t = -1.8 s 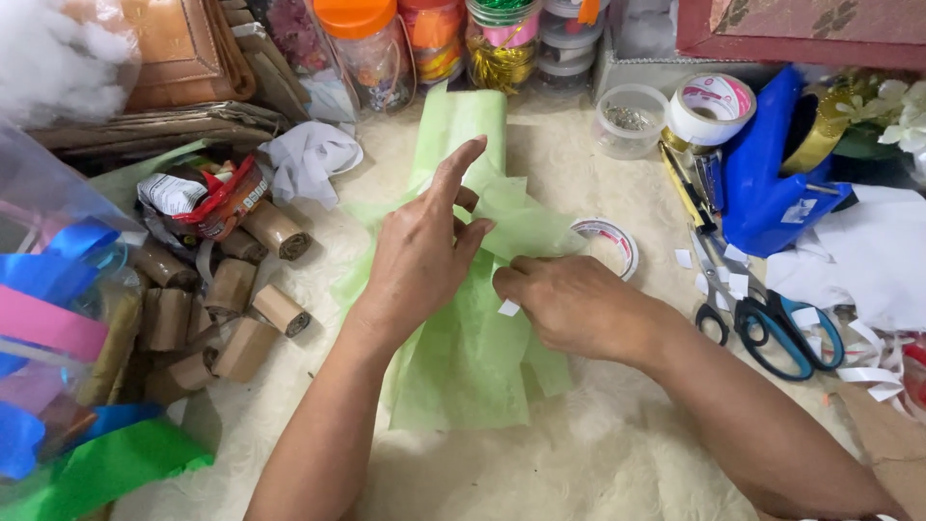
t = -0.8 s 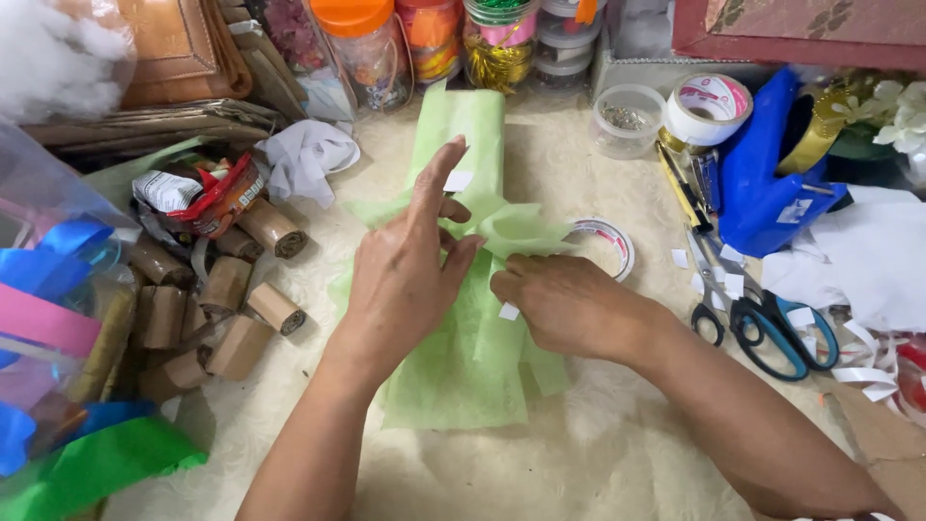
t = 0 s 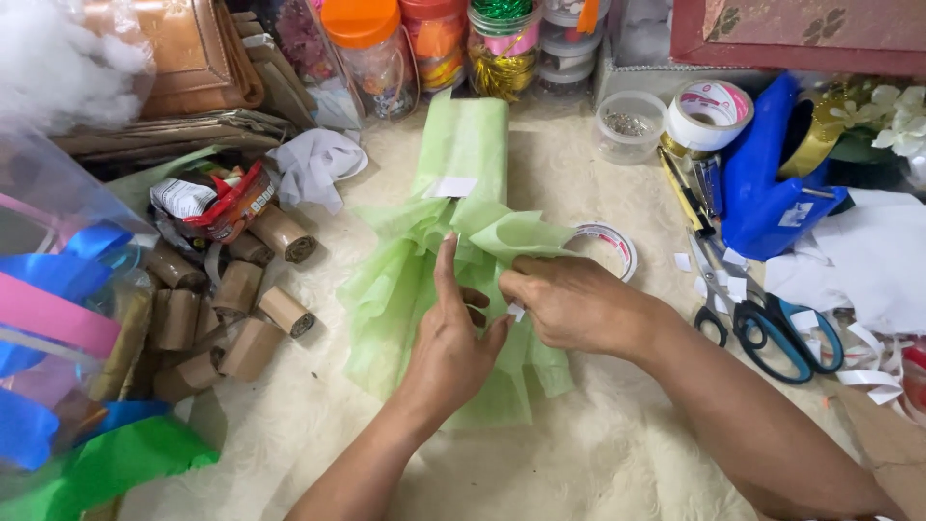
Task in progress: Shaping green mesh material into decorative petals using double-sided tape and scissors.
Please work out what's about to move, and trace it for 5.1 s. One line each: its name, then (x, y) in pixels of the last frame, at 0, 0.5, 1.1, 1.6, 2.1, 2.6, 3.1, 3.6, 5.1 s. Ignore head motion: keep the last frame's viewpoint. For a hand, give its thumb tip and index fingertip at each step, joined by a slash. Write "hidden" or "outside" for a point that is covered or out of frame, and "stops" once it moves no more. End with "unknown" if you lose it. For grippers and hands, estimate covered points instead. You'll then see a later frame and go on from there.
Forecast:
small white double-sided tape piece: (515, 311) (512, 310) (512, 302) (533, 289) (520, 304) (515, 303) (511, 303) (510, 309) hidden
left hand: (504, 322)/(444, 238) (513, 321)/(457, 250) (506, 314)/(460, 246) (508, 311)/(456, 246) (497, 304)/(465, 251) (506, 320)/(457, 250) (500, 317)/(455, 243) (493, 330)/(466, 239) (503, 331)/(486, 240)
right hand: (530, 289)/(512, 299) (539, 292)/(514, 305) (531, 292)/(531, 308) (543, 284)/(538, 292) (523, 299)/(520, 308) (542, 332)/(508, 303) (544, 313)/(510, 289) (520, 310)/(526, 307) (527, 319)/(523, 315)

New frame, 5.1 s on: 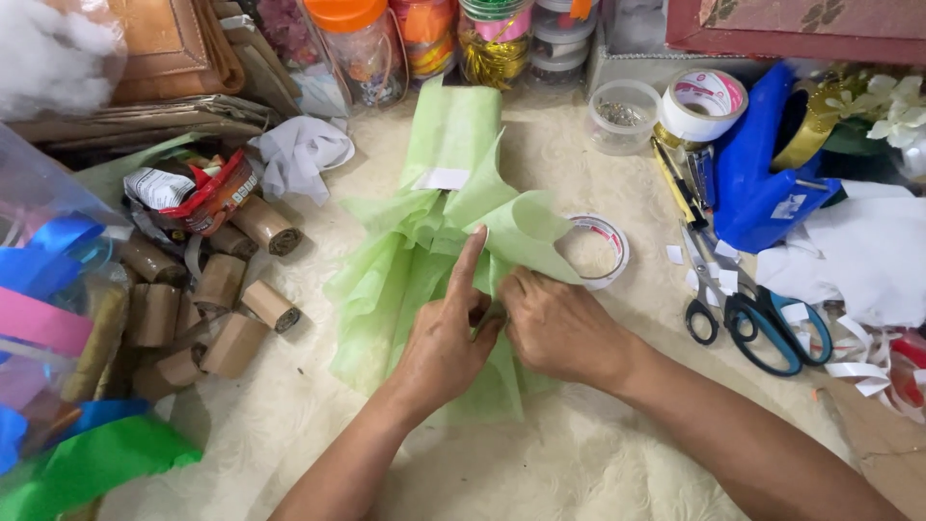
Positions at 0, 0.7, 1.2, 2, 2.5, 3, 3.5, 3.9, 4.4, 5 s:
small white double-sided tape piece: hidden hidden hidden hidden (526, 299) (675, 256) stops
left hand: (493, 326)/(476, 233) (492, 326)/(475, 233) (494, 327)/(476, 235) (491, 326)/(473, 235) (481, 328)/(451, 225) (466, 337)/(436, 222) (473, 338)/(440, 229) (479, 337)/(438, 229) (484, 332)/(441, 226) (485, 323)/(423, 222)
right hand: (518, 313)/(514, 309) (514, 306)/(513, 311) (523, 302)/(514, 317) (523, 305)/(514, 315) (549, 294)/(539, 305) (700, 278)/(698, 254) (548, 314)/(540, 299) (535, 309)/(534, 314) (534, 320)/(509, 308) (534, 325)/(500, 301)

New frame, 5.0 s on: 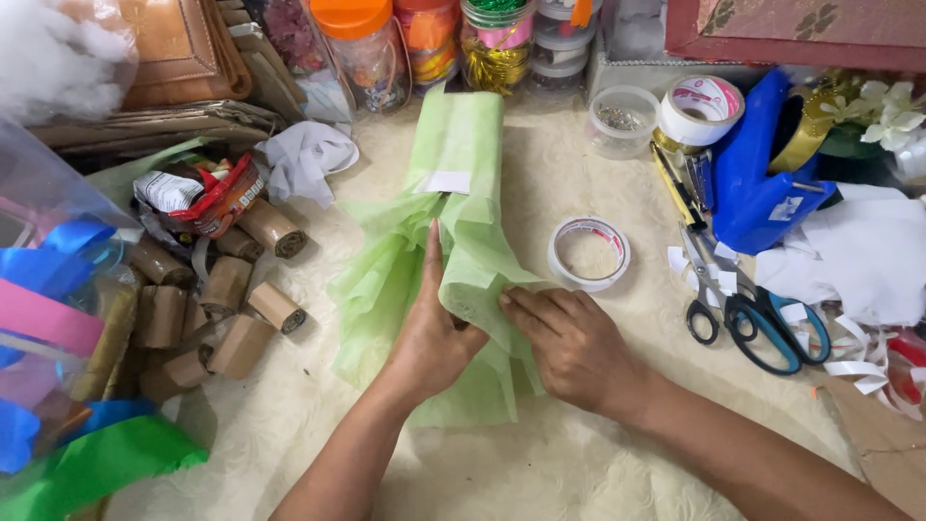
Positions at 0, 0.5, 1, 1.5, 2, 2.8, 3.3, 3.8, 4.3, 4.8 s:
light green mesh bouquet wrap: (450, 256) (451, 256) (450, 262) (460, 260) (542, 260) (530, 259) (539, 257) (538, 258) (533, 259) (528, 255)
thin white double-sided tape roll: (589, 253) (589, 253) (589, 253) (630, 236) (700, 235) (692, 246) stops
small white double-sided tape piece: hidden hidden (271, 197) (363, 216) (440, 235) hidden hidden hidden hidden (544, 345)
left hand: (488, 324)/(427, 224) (482, 334)/(441, 232) (292, 221)/(275, 185) (335, 226)/(354, 226) (476, 273)/(435, 227) (493, 363)/(470, 231) (473, 324)/(473, 234) (477, 311)/(467, 237) (503, 321)/(462, 236) (562, 413)/(546, 330)
right hand: (536, 326)/(503, 302) (534, 324)/(499, 304) (562, 286)/(564, 267) (606, 266)/(594, 255) (659, 280)/(651, 239) (526, 392)/(551, 372) (573, 356)/(571, 343) (582, 340)/(555, 331) (577, 347)/(517, 321) (554, 384)/(524, 352)

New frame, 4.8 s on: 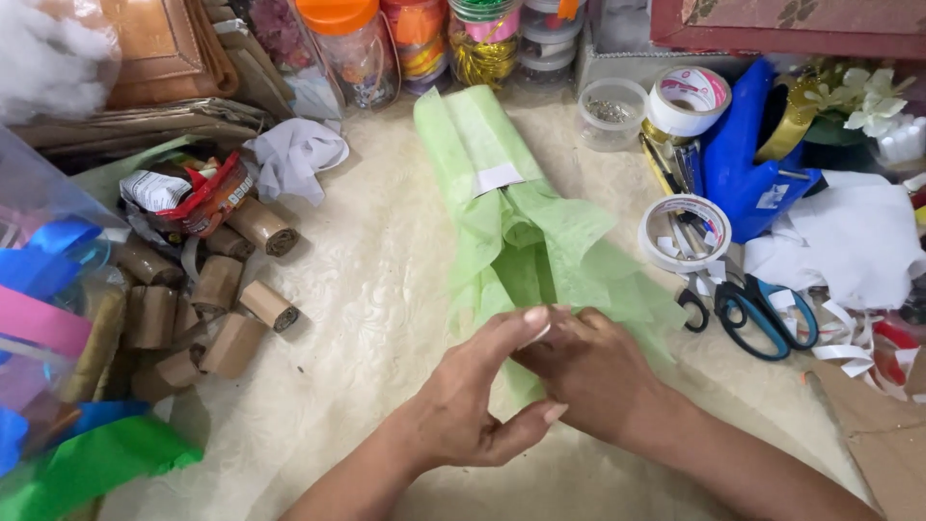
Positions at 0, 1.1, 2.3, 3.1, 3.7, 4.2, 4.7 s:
small white double-sided tape piece: (538, 334) hidden (493, 342) (512, 311) (508, 308) (509, 305) (509, 294)
left hand: (557, 399)/(539, 316) (442, 347)/(485, 271) (477, 339)/(440, 309) (419, 308)/(449, 294) (439, 314)/(462, 292) (432, 309)/(446, 271) (508, 375)/(483, 284)
right hand: (549, 374)/(519, 342) (509, 294)/(500, 287) (507, 345)/(509, 342) (525, 314)/(527, 312) (521, 311)/(524, 312) (522, 309)/(522, 309) (524, 293)/(526, 290)

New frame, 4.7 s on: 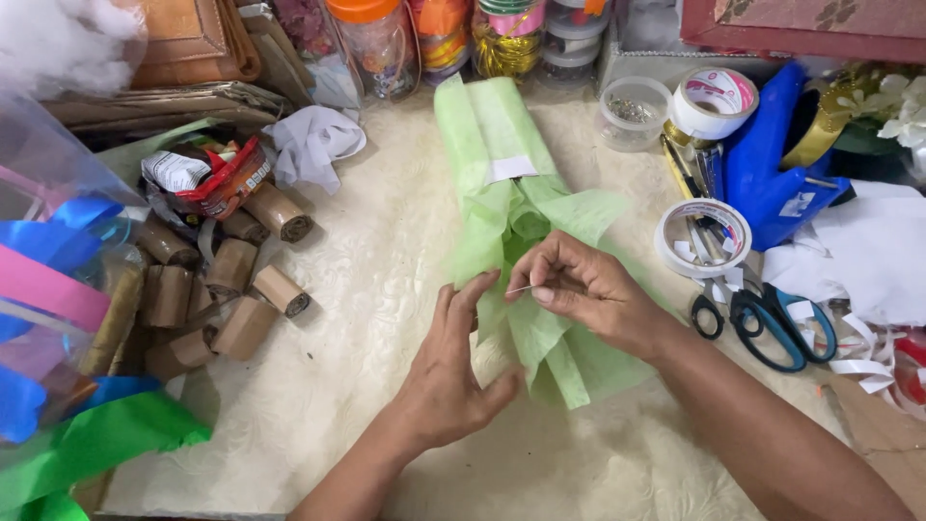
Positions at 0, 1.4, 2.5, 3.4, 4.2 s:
small white double-sided tape piece: (521, 289) (542, 284) (520, 277) (507, 283) (518, 281)
left hand: (516, 371)/(495, 278) (502, 381)/(520, 333) (506, 346)/(502, 304) (480, 319)/(473, 282) (493, 289)/(497, 263)
right hand: (537, 289)/(539, 286) (562, 290)/(562, 290) (531, 279)/(537, 280) (527, 288)/(526, 289) (545, 288)/(527, 290)

